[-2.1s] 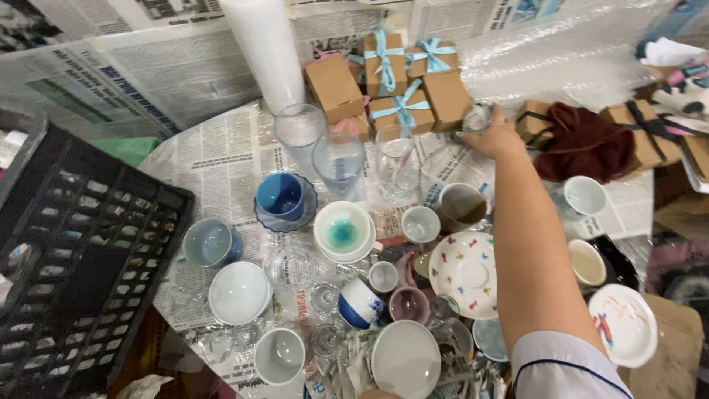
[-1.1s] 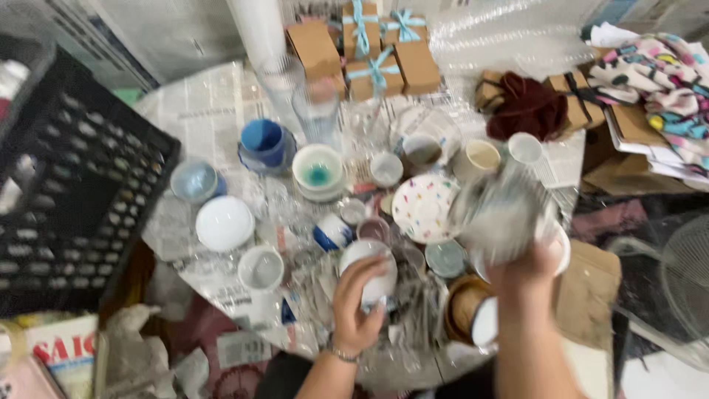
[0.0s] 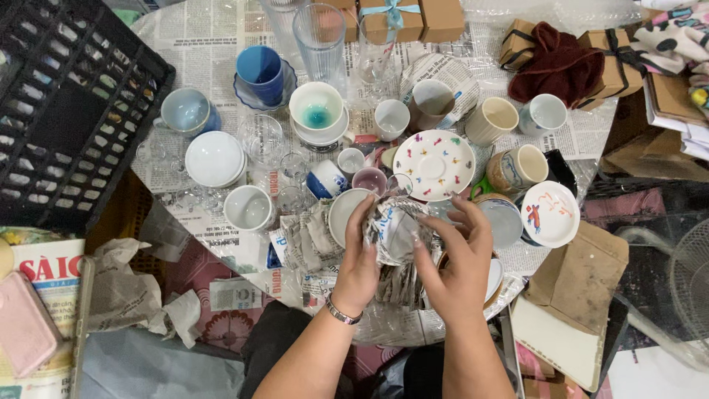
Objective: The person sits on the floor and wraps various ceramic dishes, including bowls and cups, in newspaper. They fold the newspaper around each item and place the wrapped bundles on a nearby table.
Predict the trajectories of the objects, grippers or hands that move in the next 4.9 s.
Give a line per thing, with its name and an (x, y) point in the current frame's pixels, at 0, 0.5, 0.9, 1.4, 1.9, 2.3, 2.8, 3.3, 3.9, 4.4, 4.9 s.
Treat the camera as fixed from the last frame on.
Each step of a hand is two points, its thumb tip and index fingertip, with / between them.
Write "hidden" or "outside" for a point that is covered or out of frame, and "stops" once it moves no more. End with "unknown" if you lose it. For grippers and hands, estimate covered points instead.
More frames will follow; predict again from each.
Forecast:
red and cream bowl: hidden hidden hidden hidden hidden hidden hidden hidden (423, 238) (480, 224) (529, 207)
newspaper sheet with blue lettering: (399, 229) (408, 235) (408, 233) (417, 249) (404, 236) (420, 242) (457, 250) (447, 213) (412, 208) (401, 204) (193, 209)
left hand: (366, 238)/(367, 195) (400, 247)/(393, 210) (389, 239)/(389, 205) (401, 272)/(405, 207) (368, 233)/(386, 200) (383, 257)/(413, 210) (419, 263)/(421, 234) (387, 239)/(392, 222) (376, 232)/(384, 248) (366, 235)/(371, 239) (286, 233)/(276, 229)
right hand: (418, 244)/(426, 219) (411, 245)/(427, 222) (420, 244)/(428, 238) (444, 249)/(446, 250) (401, 281)/(432, 207) (440, 243)/(440, 232) (534, 220)/(527, 223) (440, 249)/(452, 244) (441, 235)/(448, 221) (501, 223)/(498, 224) (508, 212)/(519, 198)

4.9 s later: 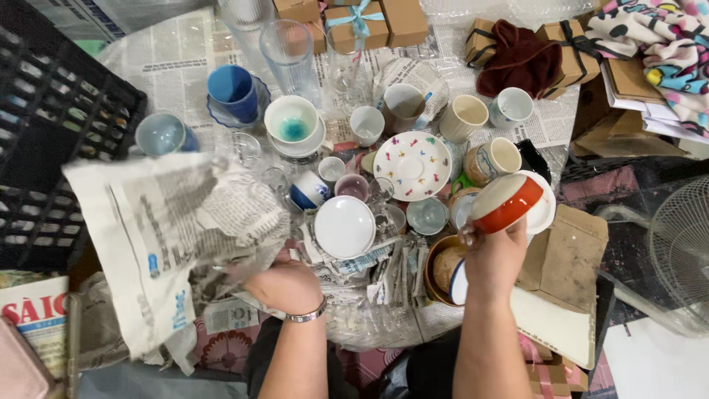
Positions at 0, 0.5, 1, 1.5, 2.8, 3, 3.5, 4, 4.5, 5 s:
red and cream bowl: (506, 203) (373, 117) (295, 125) (277, 127) hidden hidden hidden hidden hidden hidden
newspaper sheet with blue lettering: (177, 238) (155, 248) (165, 253) (183, 243) outside outside outside outside outside outside
left hand: (275, 252)/(264, 249) (259, 253)/(232, 248) (280, 258)/(253, 252) (280, 249)/(269, 243) outside outside outside outside outside outside
right hand: (487, 209)/(496, 195) (394, 122)/(400, 97) (319, 128)/(315, 98) (301, 143)/(314, 111) outside outside outside outside outside outside

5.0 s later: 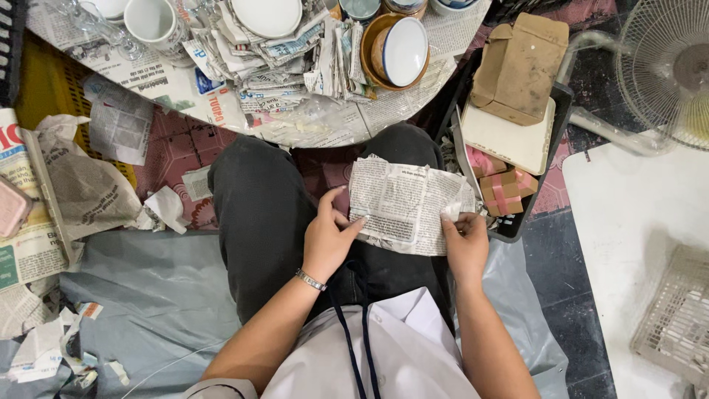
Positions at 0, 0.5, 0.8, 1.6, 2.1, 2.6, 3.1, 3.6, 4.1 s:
newspaper sheet with blue lettering: (408, 204) (410, 197) (416, 212) (423, 213) (409, 206) (436, 217) (404, 232) (405, 212) (328, 103)
left hand: (362, 221)/(342, 192) (427, 283)/(441, 229) (398, 255)/(430, 246) (390, 224)/(393, 221) (382, 203)/(365, 204) (395, 225)/(399, 205) (383, 255)/(404, 233) (389, 209)/(363, 182) (303, 113)/(311, 109)
right hand: (445, 217)/(457, 219) (450, 235)/(470, 221) (465, 284)/(480, 248) (440, 246)/(436, 231) (434, 205)/(451, 205) (446, 247)/(457, 236) (421, 277)/(414, 247) (422, 202)/(441, 206) (382, 85)/(377, 88)

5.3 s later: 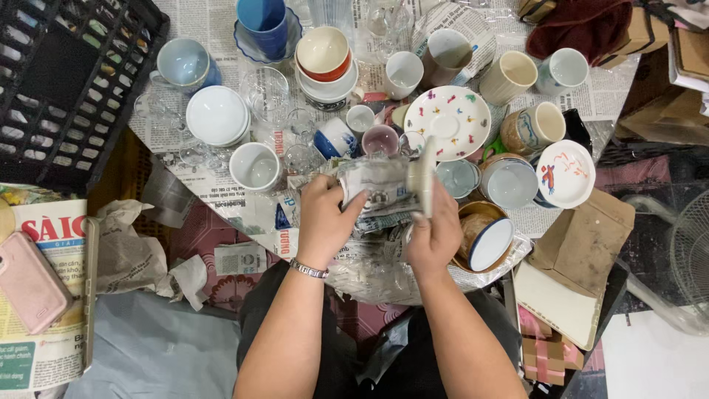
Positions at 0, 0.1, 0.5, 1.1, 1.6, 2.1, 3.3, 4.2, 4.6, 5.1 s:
small white saucer: (425, 177) (404, 180) (367, 181) (377, 174) stops
newspaper sheet with blue band: hidden hidden hidden hidden hidden hidden hidden hidden (485, 94) (518, 58)
left hand: (364, 196)/(354, 192) (365, 200)/(350, 190) (332, 189)/(315, 160) (332, 174)/(331, 158) (336, 163)/(332, 157) (340, 153)/(338, 147) (347, 148)/(347, 145) (351, 151)/(350, 148) (353, 153)/(351, 149) (373, 165)/(380, 154)
right hand: (417, 209)/(424, 185) (397, 212)/(400, 186) (352, 225)/(359, 185) (420, 217)/(432, 184) (508, 133)/(518, 103) (485, 139)/(487, 108) (488, 119)/(479, 93) (482, 144)/(505, 104) (490, 129)/(506, 93) (513, 87)/(539, 56)

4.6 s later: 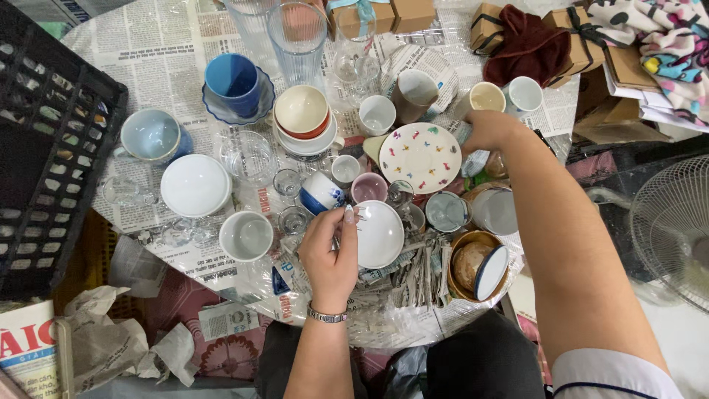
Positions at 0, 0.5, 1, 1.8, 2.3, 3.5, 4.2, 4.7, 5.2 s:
newspaper sheet with blue band: (452, 125) (488, 105) (420, 262) (421, 249) (406, 228) (405, 247) (297, 196) (298, 187) (443, 248)
pale blue-grey dish: hidden hidden hidden hidden hidden (424, 259) (480, 188) (424, 155) (445, 181)
left hand: (349, 216)/(347, 213) (372, 227)/(376, 213) (397, 261)/(398, 213) (362, 261)/(381, 217) (362, 257)/(341, 213) (358, 246)/(379, 214) (313, 257)/(255, 273) (300, 257)/(256, 255) (384, 309)/(372, 258)
right hand: (463, 157)/(470, 121) (488, 130)/(507, 102) (428, 306)/(436, 255) (480, 252)/(483, 239) (486, 264)/(505, 254) (442, 262)/(453, 245) (500, 186)/(504, 201) (441, 145)/(457, 154) outside/(540, 367)

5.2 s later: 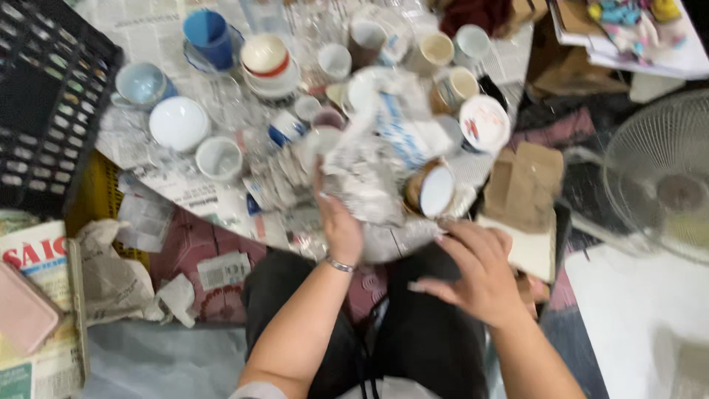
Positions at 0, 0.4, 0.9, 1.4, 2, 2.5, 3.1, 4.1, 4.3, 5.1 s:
newspaper sheet with blue band: (377, 150) (454, 329) (462, 373) (475, 380) (463, 398) (457, 360) (452, 357) (455, 351) (459, 354) (458, 386)
left hand: (324, 199)/(319, 165) (417, 361)/(415, 330) outside/(450, 394) outside outside (418, 363)/(417, 360) (419, 390)/(416, 387) outside/(484, 374) outside/(481, 377) outside
right hand: (416, 281)/(444, 228) (461, 386)/(465, 362) outside outside (494, 392)/(494, 398) (496, 364)/(491, 367) (496, 360)/(493, 359) (490, 369)/(493, 345) (493, 378)/(485, 363) outside/(482, 395)

